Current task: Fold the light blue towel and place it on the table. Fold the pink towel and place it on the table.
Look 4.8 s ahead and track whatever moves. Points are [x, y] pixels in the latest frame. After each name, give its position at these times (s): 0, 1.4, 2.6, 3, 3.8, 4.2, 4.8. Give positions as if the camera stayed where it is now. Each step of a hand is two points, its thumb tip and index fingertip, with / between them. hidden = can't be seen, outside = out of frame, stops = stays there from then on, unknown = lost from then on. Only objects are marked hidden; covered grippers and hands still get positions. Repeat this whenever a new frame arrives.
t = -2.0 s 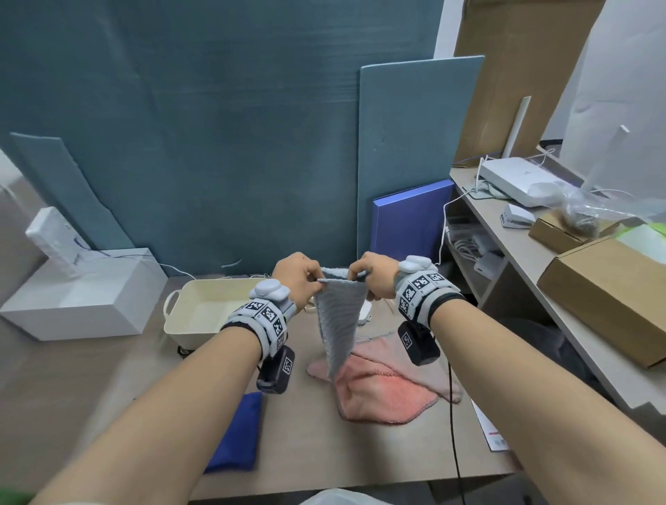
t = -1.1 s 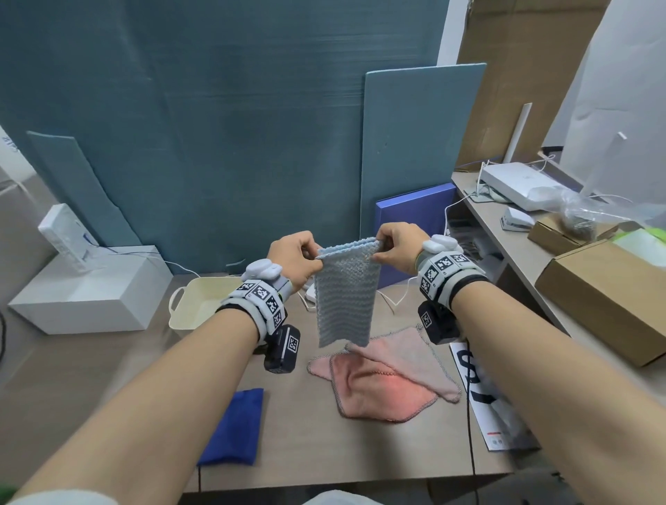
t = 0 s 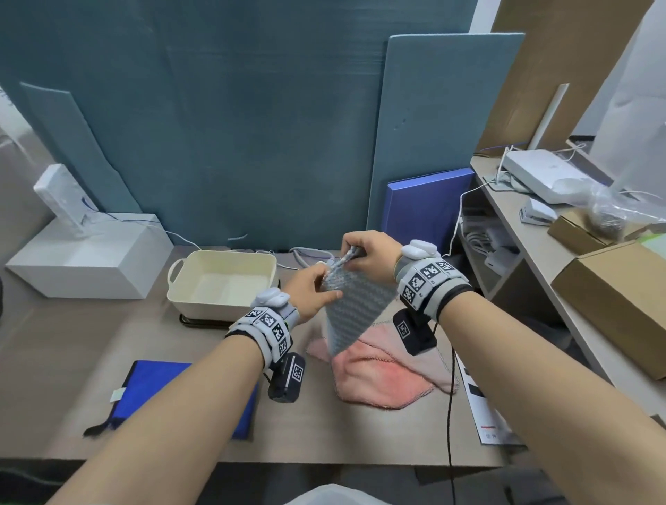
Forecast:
light blue patterned towel: [354, 302] [316, 317] [306, 361] [292, 383] [300, 409] stops
salmon pink towel: [377, 377] [377, 377] [377, 377] [377, 377] [356, 366] [363, 361] [375, 359]
left hand: [339, 296]/[330, 289] [327, 302]/[321, 302] [299, 380]/[286, 383] [283, 403]/[260, 384] [289, 366]/[281, 366] [350, 349]/[342, 334] [367, 333]/[365, 326]
right hand: [349, 265]/[350, 262] [337, 307]/[327, 297] [320, 383]/[331, 372] [304, 397]/[322, 378] [344, 380]/[343, 368] [378, 359]/[371, 345] [374, 337]/[381, 338]

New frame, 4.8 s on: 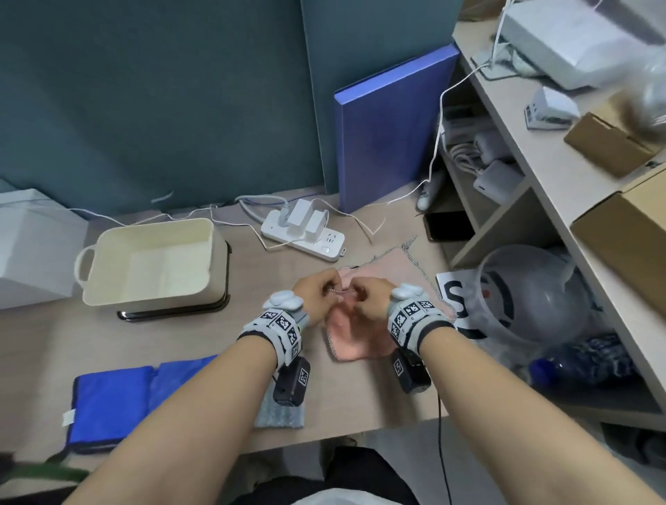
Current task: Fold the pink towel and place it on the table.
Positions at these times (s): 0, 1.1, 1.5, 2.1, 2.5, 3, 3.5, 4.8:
salmon pink towel: [352, 325] [361, 336] [356, 329] [332, 312] [333, 303] [341, 317] [356, 425] [347, 391]
left hand: [339, 299]/[335, 293] [350, 309]/[339, 302] [344, 301]/[328, 297] [329, 268]/[302, 272] [335, 268]/[294, 271] [327, 271]/[320, 259] [344, 422]/[325, 408] [339, 409]/[336, 380]
right hand: [347, 302]/[355, 302] [379, 277]/[351, 287] [384, 274]/[376, 286] [369, 267]/[379, 267] [374, 252]/[372, 256] [379, 272]/[383, 254] [396, 396]/[397, 393] [360, 384]/[376, 372]

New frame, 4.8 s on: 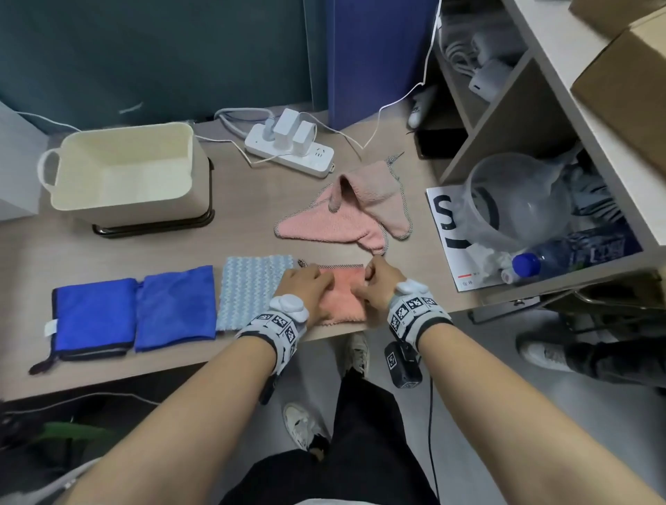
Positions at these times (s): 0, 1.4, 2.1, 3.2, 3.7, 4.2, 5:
pink towel with dark edging: [333, 223] [332, 198] [301, 176] [302, 176] [278, 133] [259, 135] [262, 183]
left hand: [331, 314]/[329, 288] [316, 219]/[308, 206] [299, 183]/[301, 176] [295, 168]/[291, 162] [258, 124]/[252, 113] [241, 130]/[224, 118] [254, 220]/[251, 215]
right hand: [352, 291]/[368, 280] [321, 183]/[332, 198] [314, 159]/[301, 142] [340, 144]/[323, 153] [303, 107]/[320, 108] [297, 119]/[302, 105] [300, 211]/[306, 200]

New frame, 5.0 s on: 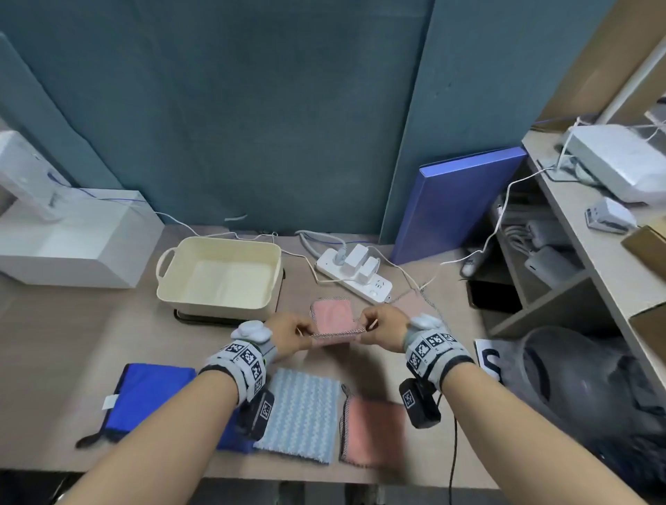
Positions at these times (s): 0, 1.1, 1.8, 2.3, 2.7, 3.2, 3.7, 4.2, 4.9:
pink towel with dark edging: [334, 321] [331, 336] [338, 327] [375, 391] [376, 427] [377, 429] [372, 435] stops
pale pink towel with dark edging: [414, 304] [414, 304] [414, 304] [414, 304] [414, 304] [414, 304] [414, 304] [393, 316] [414, 348]
left hand: [316, 346]/[316, 342] [321, 329]/[319, 312] [338, 317]/[340, 312] [359, 367]/[358, 367] [355, 423]/[343, 401] [354, 438]/[343, 418] [361, 372]/[344, 364] [360, 332]/[362, 323] [401, 362]/[403, 353]
right hand: [357, 344]/[366, 337] [339, 339]/[353, 324] [351, 331]/[351, 314] [392, 399]/[402, 375] [392, 445]/[398, 406] [402, 450]/[402, 413] [410, 384]/[416, 364] [397, 322]/[387, 305] [424, 342]/[419, 331]

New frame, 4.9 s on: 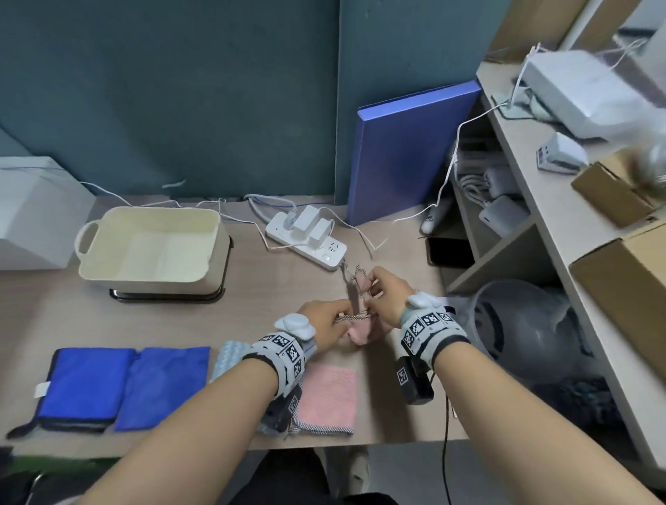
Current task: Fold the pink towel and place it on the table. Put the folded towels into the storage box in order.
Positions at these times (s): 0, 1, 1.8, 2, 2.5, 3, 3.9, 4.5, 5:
salmon pink towel: [327, 411] [327, 411] [327, 411] [327, 411] [327, 411] [327, 411] [327, 411] [323, 391] [260, 332]
pink towel with dark edging: [326, 398] [326, 398] [326, 398] [326, 398] [326, 398] [326, 398] [326, 398] [321, 391] [255, 330]
pale pink towel with dark edging: [360, 310] [323, 308] [341, 316] [341, 316] [340, 313] [346, 312] [328, 390] [320, 388] [246, 302]
left hand: [348, 325]/[350, 316] [326, 270]/[301, 274] [326, 346]/[323, 338] [322, 323]/[322, 316] [334, 310]/[332, 281] [343, 301]/[336, 286] [303, 398]/[287, 378] [312, 409]/[304, 380] [238, 318]/[225, 313]
right hand: [373, 304]/[367, 293] [351, 280]/[372, 280] [363, 341]/[357, 330] [365, 323]/[357, 314] [342, 313]/[360, 294] [345, 291]/[351, 281] [337, 394]/[352, 365] [346, 394]/[337, 385] [262, 315]/[270, 290]

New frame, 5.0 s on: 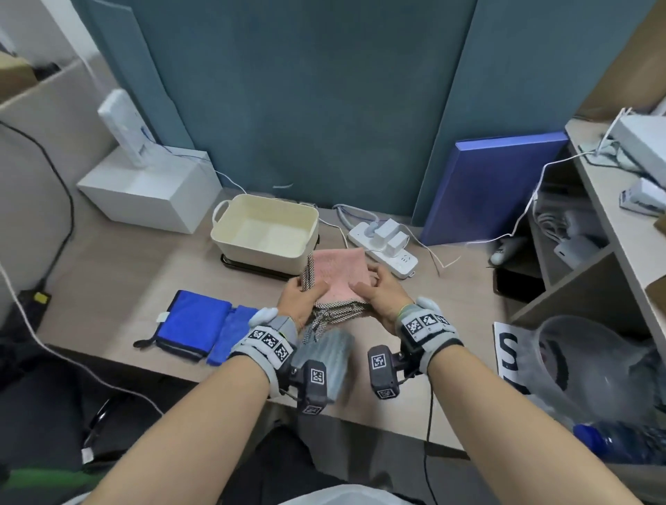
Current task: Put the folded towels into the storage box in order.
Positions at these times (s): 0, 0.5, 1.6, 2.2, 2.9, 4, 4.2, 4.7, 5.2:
salmon pink towel: [339, 308] [276, 238] [289, 264] hidden hidden hidden hidden hidden hidden
pink towel with dark edging: [339, 303] [278, 235] [290, 261] hidden hidden hidden hidden hidden hidden
pale pink towel with dark edging: [339, 276] [278, 209] [293, 239] stops
plain dark blue towel: [233, 333] [233, 333] [233, 333] [233, 333] [245, 344] [204, 313] [197, 308] [196, 312] [204, 323]
blue towel with black trim: [193, 323] [193, 323] [193, 323] [193, 323] [193, 323] [193, 323] [179, 344] [182, 344] [192, 355]
left hand: [333, 285]/[317, 285] [259, 219]/[249, 211] [277, 247]/[270, 236] [296, 282]/[299, 268] [238, 338]/[239, 322] [180, 314]/[172, 295] [172, 332]/[181, 304] [159, 339]/[162, 327] [188, 327]/[177, 315]
right hand: [350, 289]/[358, 273] [282, 215]/[300, 210] [318, 226]/[323, 218] [323, 324]/[338, 313] [263, 331]/[261, 322] [211, 323]/[238, 334] [205, 325]/[209, 325] [206, 333]/[211, 331] [207, 320]/[229, 329]

